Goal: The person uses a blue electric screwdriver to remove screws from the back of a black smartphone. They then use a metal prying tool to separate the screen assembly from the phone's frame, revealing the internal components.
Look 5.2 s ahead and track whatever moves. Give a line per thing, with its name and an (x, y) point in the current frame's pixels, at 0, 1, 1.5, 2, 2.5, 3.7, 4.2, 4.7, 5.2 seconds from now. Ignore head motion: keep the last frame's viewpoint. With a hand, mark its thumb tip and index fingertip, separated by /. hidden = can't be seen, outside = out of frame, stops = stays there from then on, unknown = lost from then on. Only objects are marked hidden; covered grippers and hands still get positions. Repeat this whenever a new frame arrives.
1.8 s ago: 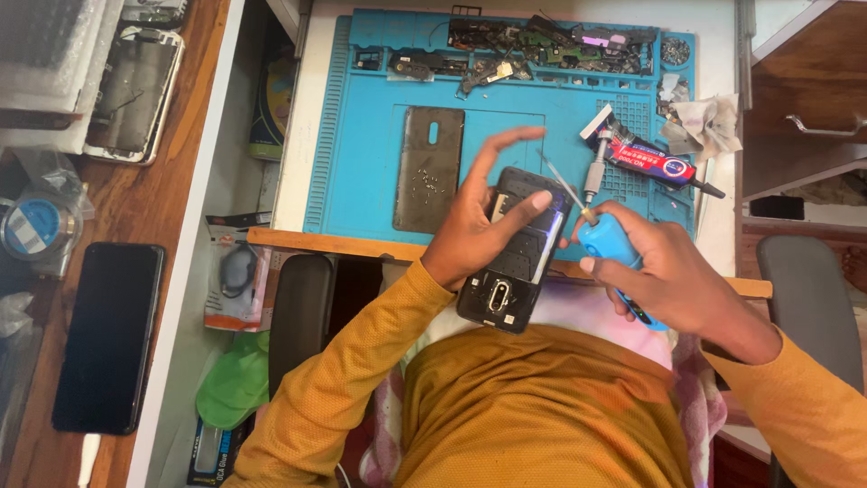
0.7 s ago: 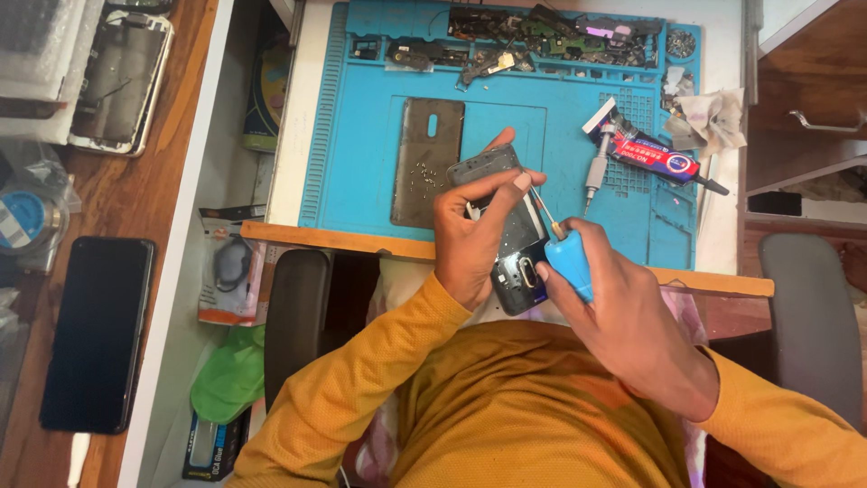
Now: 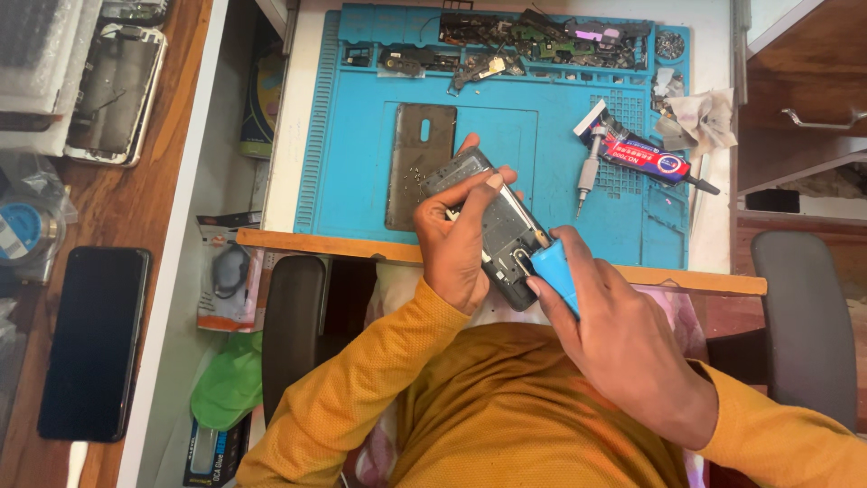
black smartphone with back cover removed: (493, 229) (512, 282) (510, 282) (496, 264) (493, 268) (486, 283) (490, 286) (492, 283) (497, 279)
blue electric screwdriver: (558, 277) (635, 262) (802, 203) (744, 204) (612, 267) stops
left hand: (494, 182)/(509, 176) (557, 271)/(564, 274) (543, 242)/(564, 222) (520, 217)/(536, 174) (521, 214)/(543, 192) (528, 236)/(551, 221) (537, 240)/(557, 225) (541, 244)/(555, 218) (540, 223)/(559, 207)
right hand: (538, 289)/(562, 230) (581, 273)/(608, 226) (826, 155)/(840, 125) (764, 165)/(719, 140) (590, 292)/(565, 217) (590, 303)/(574, 235) (596, 304)/(579, 239) (587, 304)/(573, 240) (588, 294)/(581, 238)

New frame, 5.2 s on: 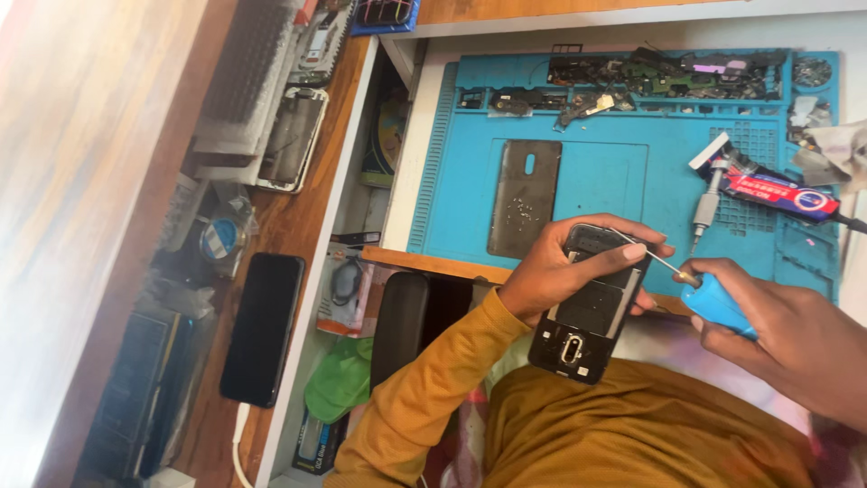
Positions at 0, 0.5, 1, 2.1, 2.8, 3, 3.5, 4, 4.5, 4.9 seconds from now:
black smartphone with back cover removed: (589, 304) (585, 304) (584, 298) (577, 300) (578, 294) (577, 294) (574, 295) (569, 298) stops
left hand: (636, 253)/(658, 239) (630, 251)/(653, 236) (626, 244)/(646, 225) (628, 257)/(647, 239) (621, 246)/(639, 227) (619, 243)/(635, 227) (617, 244)/(633, 230) (620, 256)/(640, 247) (620, 257)/(641, 245) (628, 267)/(650, 260)
right hand: (691, 330)/(685, 272) (692, 330)/(692, 279) (684, 331)/(685, 265) (679, 331)/(676, 266) (682, 328)/(679, 264) (688, 330)/(686, 263) (692, 330)/(691, 258) (697, 334)/(694, 256) stops

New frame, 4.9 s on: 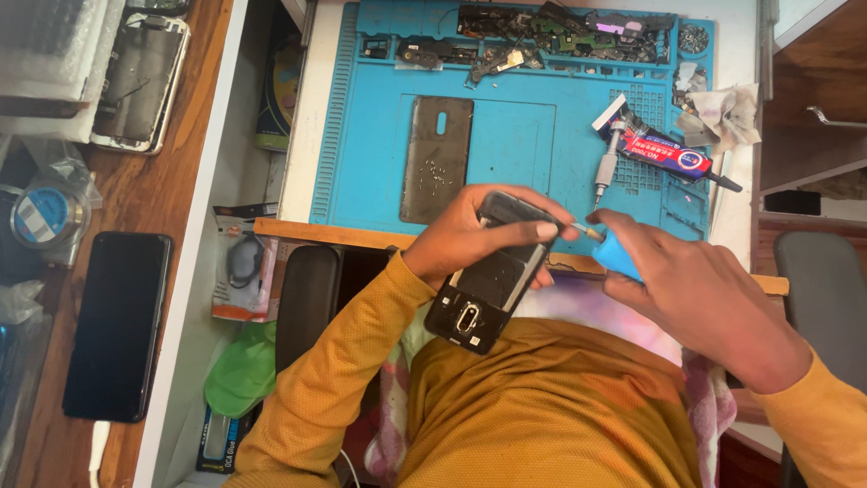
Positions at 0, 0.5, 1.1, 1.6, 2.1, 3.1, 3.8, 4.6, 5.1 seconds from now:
blue electric screwdriver: (620, 256) (609, 276) (608, 274) (612, 271) (613, 269) (619, 273) (625, 268) (612, 276) (612, 277)
left hand: (546, 230)/(566, 222) (549, 238)/(570, 217) (547, 234)/(566, 216) (542, 230)/(561, 210) (542, 225)/(557, 208) (541, 218)/(556, 201) (542, 218)/(555, 199) (546, 233)/(565, 216) (546, 229)/(562, 212)
right hand: (604, 287)/(603, 211) (584, 301)/(573, 229) (583, 294)/(573, 230) (589, 298)/(575, 231) (585, 294)/(580, 232) (595, 294)/(586, 233) (600, 288)/(596, 230) (584, 298)/(573, 234) (581, 295)/(576, 237)

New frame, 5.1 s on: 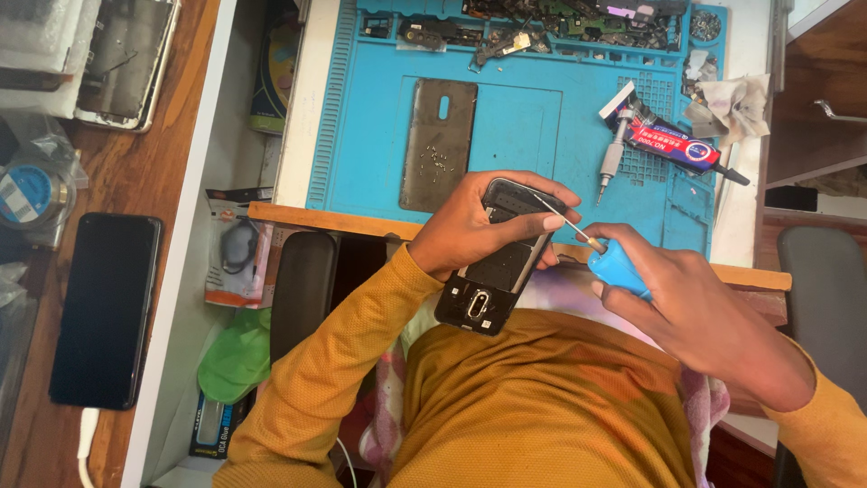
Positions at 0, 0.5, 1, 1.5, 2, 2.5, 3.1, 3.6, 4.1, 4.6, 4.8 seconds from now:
blue electric screwdriver: (622, 271) (628, 271) (617, 272) (631, 260) (610, 273) (616, 269) (621, 267) (608, 269) (597, 268) stops
left hand: (557, 220)/(573, 202) (558, 218)/(572, 203) (556, 228)/(574, 216) (553, 227)/(573, 214) (556, 226)/(576, 209) (553, 213)/(574, 173) (540, 197)/(559, 181) (538, 192)/(553, 173) (537, 189)/(550, 167) stops
right hand: (589, 288)/(586, 229) (601, 290)/(601, 239) (587, 291)/(582, 232) (594, 280)/(594, 217) (582, 296)/(580, 235) (590, 291)/(583, 227) (594, 289)/(587, 223) (576, 281)/(578, 227) (568, 278)/(576, 227) stops

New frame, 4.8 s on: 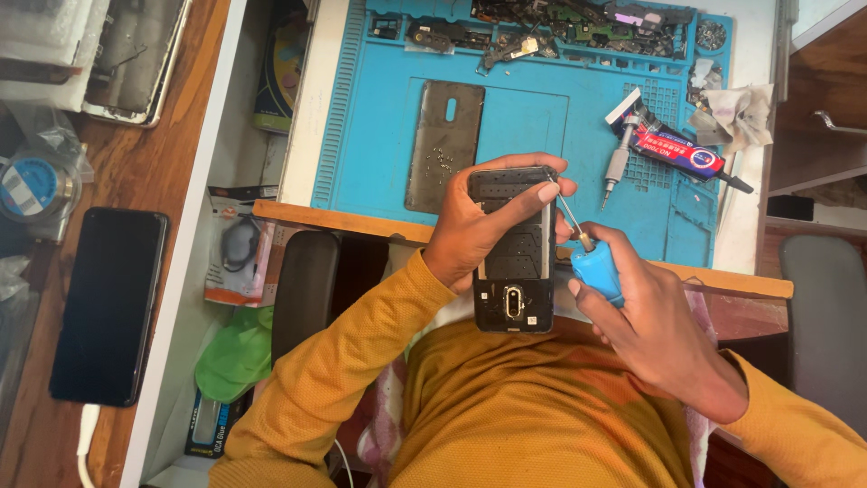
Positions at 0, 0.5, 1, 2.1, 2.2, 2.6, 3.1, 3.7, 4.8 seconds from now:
black smartphone with back cover removed: (513, 249) (515, 247) (510, 246) (578, 262) (588, 273) (554, 237) (526, 206) (530, 210) (538, 220)
blue electric screwdriver: (599, 274) (598, 274) (609, 278) (729, 247) (734, 244) (733, 250) (550, 352) (549, 339) (555, 341)
left hand: (549, 192)/(563, 166) (556, 202)/(558, 158) (496, 143)/(553, 151) (486, 139)/(600, 166) (534, 173)/(630, 204) (535, 197)/(600, 198) (517, 170)/(556, 127) (521, 172)/(561, 133) (525, 201)/(568, 140)
right hand: (570, 282)/(577, 229) (574, 283)/(576, 230) (580, 287)/(581, 240) (668, 265)/(700, 208) (680, 257)/(709, 208) (659, 247)/(702, 202) (526, 366)/(501, 319) (531, 351)/(507, 307) (533, 357)/(509, 307)

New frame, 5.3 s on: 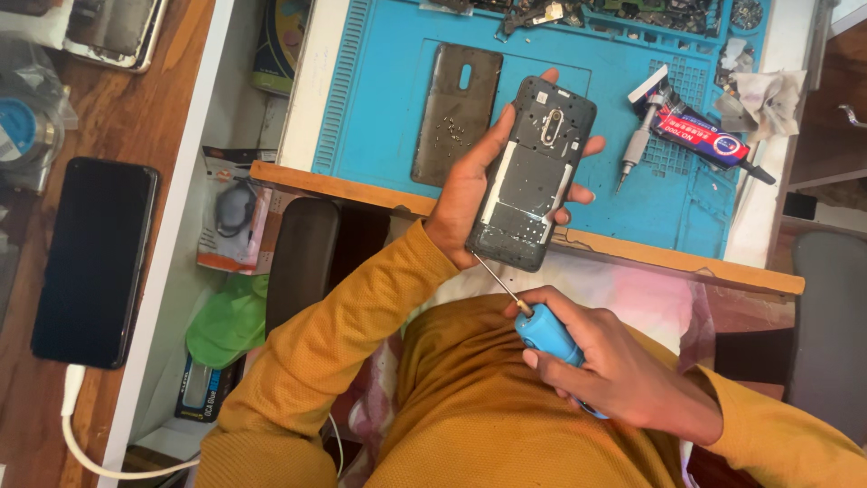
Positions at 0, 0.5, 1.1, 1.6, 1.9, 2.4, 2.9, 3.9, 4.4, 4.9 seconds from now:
black smartphone with back cover removed: (532, 174) (522, 167) (503, 156) (481, 152) (482, 153) (480, 152) (480, 152) (557, 212) (563, 229) (564, 227)
blue electric screwdriver: (551, 342) (544, 345) (544, 353) (544, 357) stops
left hand: (501, 106)/(549, 80) (489, 100)/(533, 65) (431, 120)/(550, 118) (409, 130)/(510, 125) (410, 128)/(508, 124) (410, 127)/(509, 122) (410, 122)/(520, 126) (556, 167)/(603, 136) (562, 177)/(614, 163) (562, 174)/(616, 168)
right hand: (533, 358)/(505, 311) (525, 358)/(500, 316) (522, 361)/(508, 315) (524, 365)/(511, 318) (524, 362)/(512, 321) (528, 357)/(520, 317) (521, 364)/(510, 321) (525, 374)/(513, 322) (532, 371)/(514, 329) (527, 373)/(512, 331)

